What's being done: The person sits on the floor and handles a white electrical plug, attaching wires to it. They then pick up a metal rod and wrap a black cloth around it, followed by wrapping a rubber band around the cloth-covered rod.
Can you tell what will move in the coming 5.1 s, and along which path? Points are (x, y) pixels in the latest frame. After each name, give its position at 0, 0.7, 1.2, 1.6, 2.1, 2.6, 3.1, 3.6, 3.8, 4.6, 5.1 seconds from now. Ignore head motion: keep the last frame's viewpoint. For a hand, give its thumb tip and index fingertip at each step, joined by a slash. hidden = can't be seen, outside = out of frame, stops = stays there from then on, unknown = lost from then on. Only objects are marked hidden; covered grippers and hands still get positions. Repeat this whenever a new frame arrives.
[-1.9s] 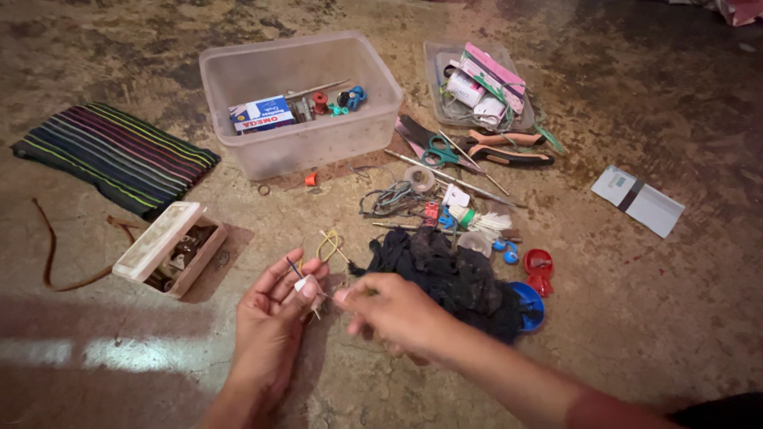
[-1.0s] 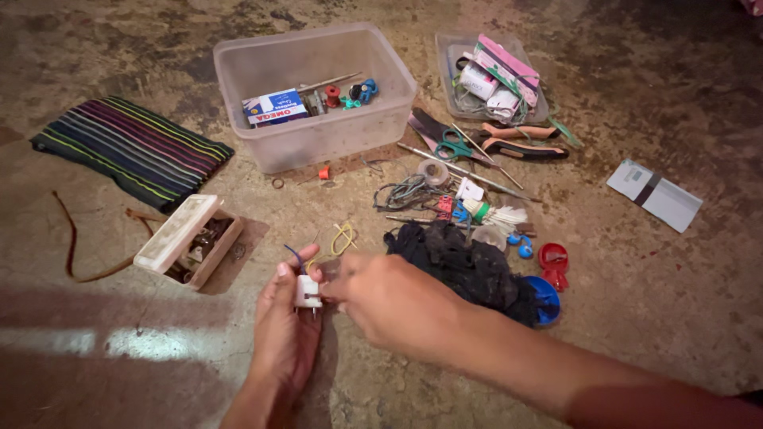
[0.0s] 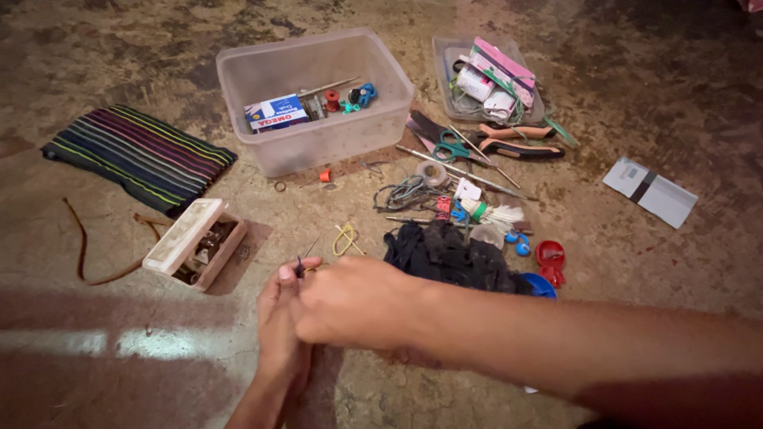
white electrical plug with short wires: (301, 294) (305, 292) (305, 279) (299, 271) (310, 283) (334, 278) (333, 265) (389, 267) (394, 254) (461, 225) (457, 225)
small screwdriver with amber handle: (327, 295) (341, 293) (362, 293) (379, 293) (369, 301) (361, 308) stops
black cloth: (453, 260) (453, 260) (453, 260) (453, 260) (453, 260) (453, 260) (453, 260) (453, 260) (453, 260) (524, 213) (504, 233)
left hand: (283, 270)/(313, 263) (292, 275)/(318, 250) (296, 257)/(308, 217) (296, 264)/(292, 208) (301, 267)/(293, 257) (318, 263)/(317, 252) (333, 274)/(291, 221) (390, 258)/(371, 238) (403, 235)/(391, 238) (467, 212)/(453, 222) (463, 225)/(464, 215)
right hand: (315, 316)/(317, 303) (337, 308)/(321, 296) (366, 284)/(340, 268) (371, 278)/(360, 290) (339, 294)/(335, 271) (351, 282)/(343, 266) (348, 274)/(339, 262) (412, 278)/(402, 262) (474, 272)/(476, 240) (541, 167)/(521, 178) (491, 203)/(485, 192)

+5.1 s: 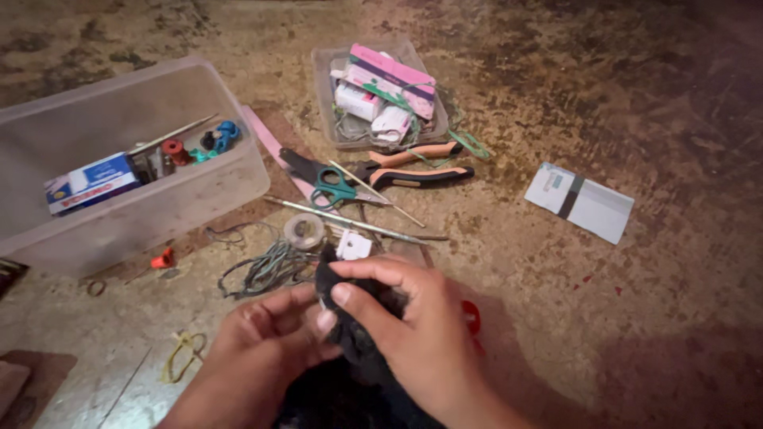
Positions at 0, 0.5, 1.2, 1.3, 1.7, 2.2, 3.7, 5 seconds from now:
white electrical plug with short wires: (324, 313) (316, 299) (327, 315) (328, 312) (324, 315) (320, 319) (153, 400) (149, 424)
black cloth: (355, 346) (338, 364) (334, 389) (336, 389) (327, 389) (338, 385) outside outside
left hand: (326, 317)/(339, 292) (324, 318)/(331, 288) (337, 331)/(334, 295) (335, 332)/(334, 302) (326, 340)/(326, 310) (325, 327)/(323, 312) (103, 386)/(197, 362) (105, 401)/(181, 377)
right hand: (338, 299)/(334, 278) (344, 315)/(341, 298) (345, 319)/(341, 298) (342, 318)/(336, 297) (337, 341)/(327, 325) (340, 328)/(331, 306) outside/(87, 411) outside/(87, 425)

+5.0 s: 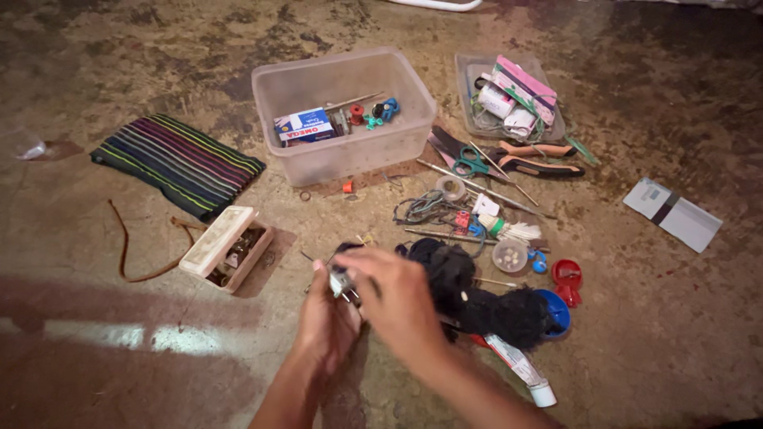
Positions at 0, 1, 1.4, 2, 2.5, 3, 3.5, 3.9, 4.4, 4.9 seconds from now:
white electrical plug with short wires: (339, 284) (331, 277) (331, 278) (332, 279) (336, 281) (339, 282) (348, 274) (355, 268) (345, 269) (355, 270)
black cloth: (453, 290) (443, 287) (443, 288) (456, 288) (449, 285) (468, 294) (465, 290) (469, 297) (457, 292) (462, 290)
left hand: (316, 261)/(361, 260) (316, 249)/(342, 267) (328, 263)/(357, 261) (313, 252)/(351, 259) (314, 253)/(363, 250) (335, 265)/(348, 257) (369, 297)/(370, 275) (357, 272)/(360, 262) (347, 274)/(352, 271) (352, 270)/(358, 281)
right hand: (360, 276)/(343, 257) (357, 308)/(343, 287) (337, 280)/(325, 258) (361, 292)/(357, 271) (346, 286)/(339, 263) (371, 265)/(378, 248) (358, 280)/(348, 262) (387, 253)/(387, 240) (363, 263)/(357, 247) (367, 254)/(374, 256)

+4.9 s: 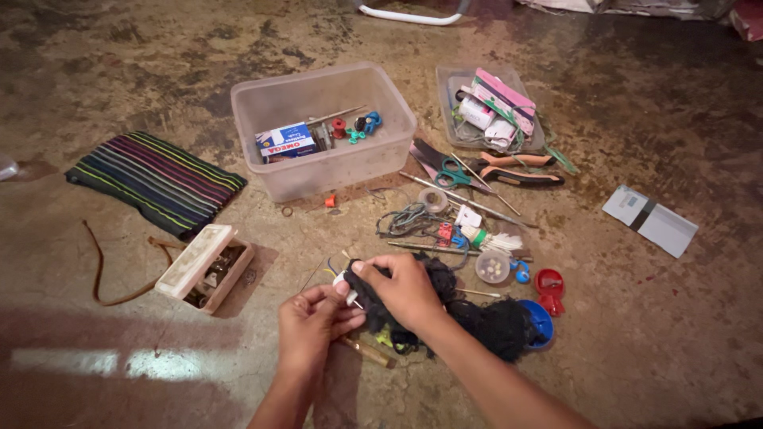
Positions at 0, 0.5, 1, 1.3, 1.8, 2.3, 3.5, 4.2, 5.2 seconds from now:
white electrical plug with short wires: (343, 287) (340, 288) (334, 281) (332, 281) (335, 278) (335, 293) (324, 290) (334, 290) (333, 301)
left hand: (341, 287)/(346, 298) (339, 287)/(346, 293) (331, 283)/(339, 287) (330, 284)/(341, 287) (333, 281)/(346, 284) (342, 297)/(343, 272) (335, 301)/(342, 288) (335, 299)/(335, 286) (317, 286)/(327, 275)
right hand: (356, 271)/(363, 272) (351, 276)/(357, 272) (346, 288)/(356, 266) (344, 286)/(360, 271) (352, 288)/(359, 269) (359, 288)/(348, 271) (344, 289)/(344, 268) (350, 274)/(359, 268) (356, 320)/(352, 307)

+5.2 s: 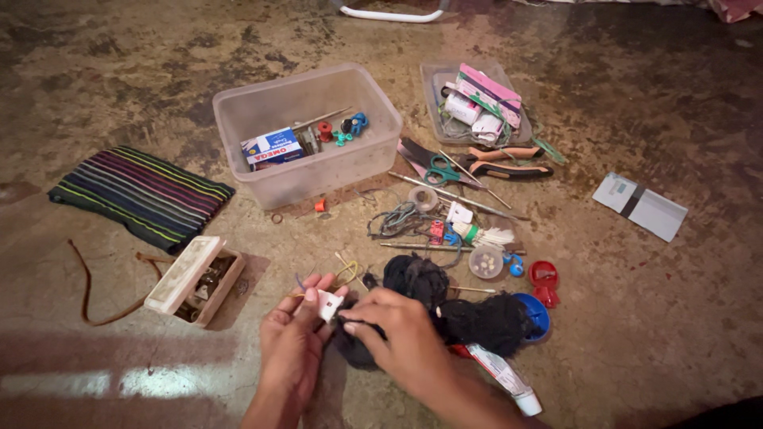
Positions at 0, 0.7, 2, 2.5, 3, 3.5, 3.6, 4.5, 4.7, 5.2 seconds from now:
black cloth: (439, 307) (438, 306) (451, 310) (451, 308) (445, 311) (439, 310) (447, 309) (450, 306) (450, 309) (426, 317)
left hand: (310, 291)/(320, 279) (306, 288)/(317, 286) (333, 306)/(315, 282) (344, 323)/(327, 305) (333, 329)/(324, 315) (336, 316)/(328, 300) (329, 314)/(328, 299) (332, 316)/(329, 300) (331, 316)/(329, 300) (319, 307)/(313, 295)
right hand: (350, 324)/(346, 311) (344, 316)/(338, 303) (342, 304)/(362, 276) (372, 295)/(374, 276) (329, 292)/(326, 286) (365, 335)/(364, 324) (370, 313)/(369, 298) (358, 310)/(358, 297) (354, 310)/(360, 303) (388, 249)/(377, 249)

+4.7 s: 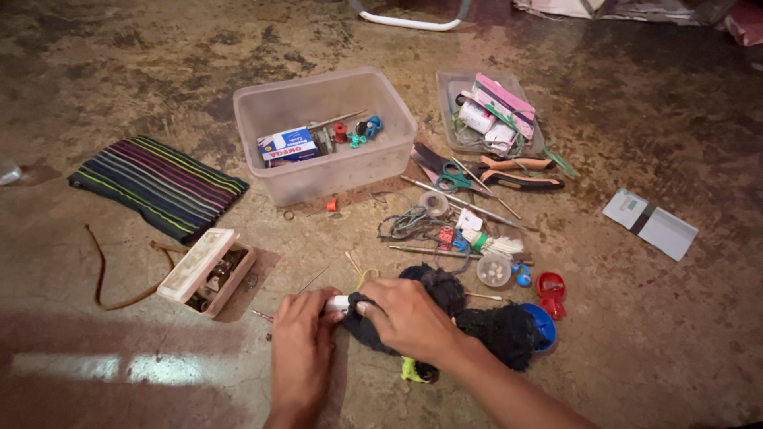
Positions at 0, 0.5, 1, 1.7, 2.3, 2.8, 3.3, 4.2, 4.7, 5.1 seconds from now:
white electrical plug with short wires: (337, 305) (331, 297) (330, 297) hidden hidden (345, 303) (346, 302) (348, 298) (357, 197) (390, 115)
black cloth: (455, 312) (430, 319) (450, 314) (451, 319) (452, 321) (452, 321) (462, 323) (450, 324) (412, 298) hidden
left hand: (338, 313)/(337, 297) (327, 304)/(322, 292) (329, 310)/(326, 296) (346, 321)/(328, 290) (338, 324)/(333, 302) (340, 325)/(334, 305) (335, 328)/(335, 300) (346, 313)/(341, 301) (342, 205)/(345, 219) (326, 186)/(324, 135)
right hand: (362, 308)/(368, 302) (397, 251)/(385, 250) (355, 299)/(368, 299) (350, 311)/(333, 293) (352, 313)/(341, 304) (363, 327)/(349, 311) (351, 298)/(339, 270) (390, 269)/(387, 281) (358, 180)/(342, 165) (394, 111)/(396, 97)

